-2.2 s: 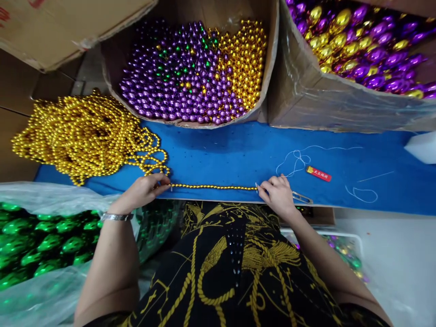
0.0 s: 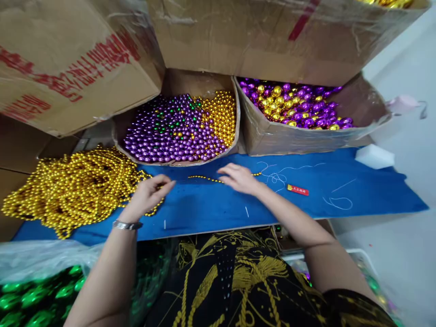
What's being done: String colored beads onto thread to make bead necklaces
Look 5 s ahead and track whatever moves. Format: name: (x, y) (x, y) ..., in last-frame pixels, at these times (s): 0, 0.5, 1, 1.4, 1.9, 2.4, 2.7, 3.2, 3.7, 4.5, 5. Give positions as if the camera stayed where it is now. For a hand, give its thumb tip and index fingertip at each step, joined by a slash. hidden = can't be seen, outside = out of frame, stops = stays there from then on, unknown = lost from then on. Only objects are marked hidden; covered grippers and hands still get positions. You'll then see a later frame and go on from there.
short gold bead strand: (219, 181) (246, 174) (326, 157) stops
long piled gold bead chain: (76, 188) (76, 188) (76, 188) (76, 188) (76, 188) (76, 188) (76, 188) (78, 188) (195, 198) stops
metal thread snips: (286, 214) (286, 214) (286, 214) (279, 206) (230, 182) (227, 180) (229, 180) (242, 180) (296, 246) (326, 240) (313, 238)
white thread: (274, 176) (201, 179) (222, 181) (225, 182) (201, 185) (201, 183) (283, 175) (283, 175) (299, 193) (289, 196) (289, 195)
left hand: (175, 185)/(171, 190) (153, 191)/(150, 193) (156, 187)/(152, 189) (158, 188)/(154, 191) (157, 189)/(154, 194) (155, 188)/(152, 193) (154, 188)/(151, 193) (183, 183)/(177, 181) (291, 220)/(292, 224) (304, 229)/(294, 226) (306, 231)/(298, 229)
right hand: (216, 182)/(214, 176) (263, 168)/(264, 172) (299, 189)/(299, 187) (280, 209)/(275, 201) (229, 184)/(233, 182) (228, 183)/(231, 179) (229, 180)/(232, 180) (246, 183)/(247, 181) (282, 257)/(283, 253) (328, 249)/(317, 238) (311, 239)/(306, 235)

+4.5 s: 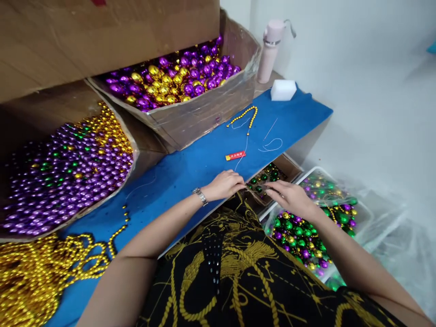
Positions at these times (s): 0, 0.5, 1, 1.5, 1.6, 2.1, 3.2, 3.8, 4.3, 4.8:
metal thread snips: (263, 186) (256, 190) (282, 135) stops
long beading needle: (270, 128) (270, 128) (270, 128) (270, 128) (270, 128) (270, 128) (218, 167) stops
white thread: (240, 162) (240, 161) (231, 152) (216, 161) (218, 164) (224, 167) (233, 152) stops
left hand: (246, 187)/(242, 189) (250, 188)/(246, 189) (208, 163)/(208, 165) (185, 166)/(185, 166) (189, 165)/(188, 165) (207, 168)/(207, 170) (208, 169)/(211, 169) stops
right hand: (267, 192)/(263, 186) (257, 191)/(256, 188) (282, 139)/(284, 133) (271, 152)/(273, 152) (265, 170)/(269, 171) (270, 152)/(267, 152) (223, 170)/(218, 171) stops

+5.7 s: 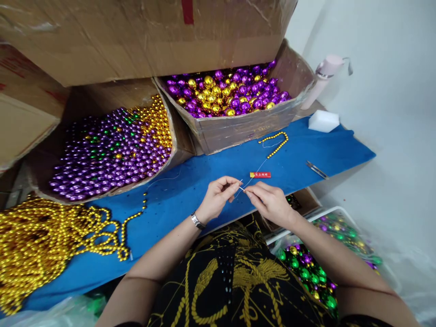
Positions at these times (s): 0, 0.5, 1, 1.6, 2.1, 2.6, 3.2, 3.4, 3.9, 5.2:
short gold bead strand: (282, 134) (282, 134) (289, 126) (254, 125) (262, 152) (254, 154) stops
long beading needle: (243, 190) (247, 176) (367, 0) hidden hidden (172, 70) (174, 169) (171, 170) (165, 173) (159, 168)
white thread: (258, 170) (261, 164) (241, 167) (236, 123) (215, 99) (203, 160) (196, 196) (195, 193) (209, 172) (208, 170)
left hand: (240, 184)/(239, 186) (235, 176)/(234, 179) (226, 191)/(226, 193) (210, 182)/(211, 185) (207, 186)/(208, 189) (200, 213)/(203, 207) (115, 156)/(118, 151) (114, 158)/(120, 157) (119, 159)/(127, 154) (133, 164)/(129, 149)
right hand: (249, 194)/(244, 193) (246, 176)/(242, 178) (347, 41)/(332, 54) outside unknown

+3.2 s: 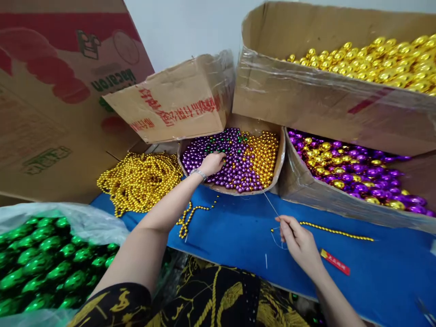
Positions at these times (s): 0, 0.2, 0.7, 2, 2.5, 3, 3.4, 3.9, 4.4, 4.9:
long beading needle: (272, 205) (267, 204) (260, 202) (261, 198) (289, 206) (307, 203) (283, 195) (273, 200) (267, 202) (266, 204)
white thread: (277, 241) (277, 237) (303, 231) (305, 229) (295, 234) (304, 234) (290, 231) (283, 232) (277, 231) hidden
small green bead: hidden hidden hidden (257, 185) (296, 215) (313, 215) (290, 207) (280, 208) (274, 210) (272, 212)
medium gold bead: hidden hidden hidden hidden (332, 165) (333, 158) (270, 168) (267, 183) (259, 186) (257, 187)
left hand: (224, 162)/(226, 158) (221, 162)/(223, 162) (223, 163)/(227, 162) (257, 188)/(255, 174) (336, 166)/(339, 167) (342, 163)/(347, 158) (270, 164)/(272, 161) (271, 186)/(271, 175) (262, 189)/(262, 181) (261, 194)/(259, 182)
right hand: (281, 223)/(275, 222) (278, 218)/(271, 217) (269, 212)/(263, 212) (270, 211)/(264, 208) (303, 221)/(295, 217) (316, 222)/(311, 218) (296, 216)/(290, 211) (286, 216)/(280, 212) (278, 217)/(275, 214) (278, 219)/(273, 215)

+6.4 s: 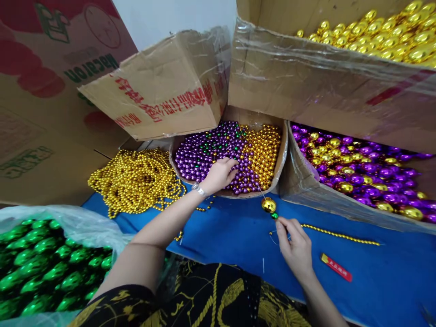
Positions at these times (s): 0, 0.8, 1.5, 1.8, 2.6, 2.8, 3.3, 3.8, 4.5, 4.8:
long beading needle: (268, 205) (255, 197) (258, 213) (250, 214) (230, 218) (218, 222) (218, 222) (227, 222) (238, 224) (240, 222)
white thread: (274, 241) (289, 241) (302, 241) (297, 240) (277, 250) (272, 253) (278, 245) (281, 240) stops
small green bead: (275, 215) (268, 215) (265, 223) (265, 227) (263, 241) (263, 245) hidden hidden hidden hidden
medium gold bead: (268, 205) (261, 204) (260, 217) hidden hidden hidden hidden hidden (242, 238) (243, 238)
small purple bead: hidden (247, 182) (256, 210) (251, 218) (237, 241) (236, 241) (234, 239) (239, 237) (237, 236) (239, 233)
large green ball bead: hidden hidden hidden hidden hidden (93, 256) (186, 215) (200, 213) (218, 216) (221, 212)
left hand: (237, 173)/(240, 169) (247, 182)/(250, 176) (257, 205)/(257, 204) (253, 218)/(256, 218) (119, 265)/(118, 252) (106, 251)/(97, 244) (189, 224)/(188, 200) (207, 228)/(205, 202) (221, 231)/(216, 196) (223, 226)/(219, 194)
right hand: (278, 225)/(274, 221) (275, 225)/(269, 220) (272, 228)/(267, 220) (259, 228)/(254, 217) (237, 238)/(234, 229) (233, 241)/(230, 233) (236, 239)/(231, 234) (242, 235)/(238, 229) (245, 233)/(240, 231) (248, 234)/(243, 230)

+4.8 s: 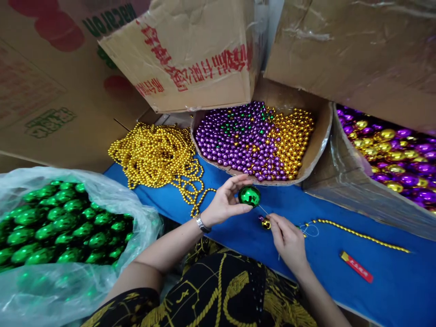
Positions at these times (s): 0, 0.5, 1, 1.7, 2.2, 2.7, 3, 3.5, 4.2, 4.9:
long beading needle: (263, 209) (265, 210) (268, 210) (270, 199) (296, 196) (292, 193) (287, 189) stops
white thread: (312, 230) (315, 230) (315, 230) (322, 231) (327, 230) (328, 229) (326, 228) (326, 227) (325, 227) (322, 226)
medium gold bead: (266, 224) (269, 223) (271, 224) (276, 227) (288, 226) (287, 223) (284, 220) (286, 222) (285, 223) (282, 219)
large green ball bead: (249, 196) (254, 196) (257, 196) (275, 207) (300, 207) (297, 205) (292, 203) stops
left hand: (251, 210)/(247, 177) (254, 209)/(253, 177) (258, 207)/(258, 181) (276, 196)/(284, 179) (287, 179)/(291, 174) (250, 153)/(246, 149) (279, 162)/(276, 154) (247, 145)/(247, 143) (227, 143)/(226, 140) (254, 143)/(256, 142)
right hand: (272, 222)/(265, 217) (274, 222)/(267, 217) (277, 222)/(271, 217) (284, 219)/(277, 220) (305, 222)/(298, 226) (302, 219)/(295, 225) (298, 216)/(291, 221) (297, 214)/(291, 219) (299, 219)/(293, 222) (296, 217)/(290, 221)

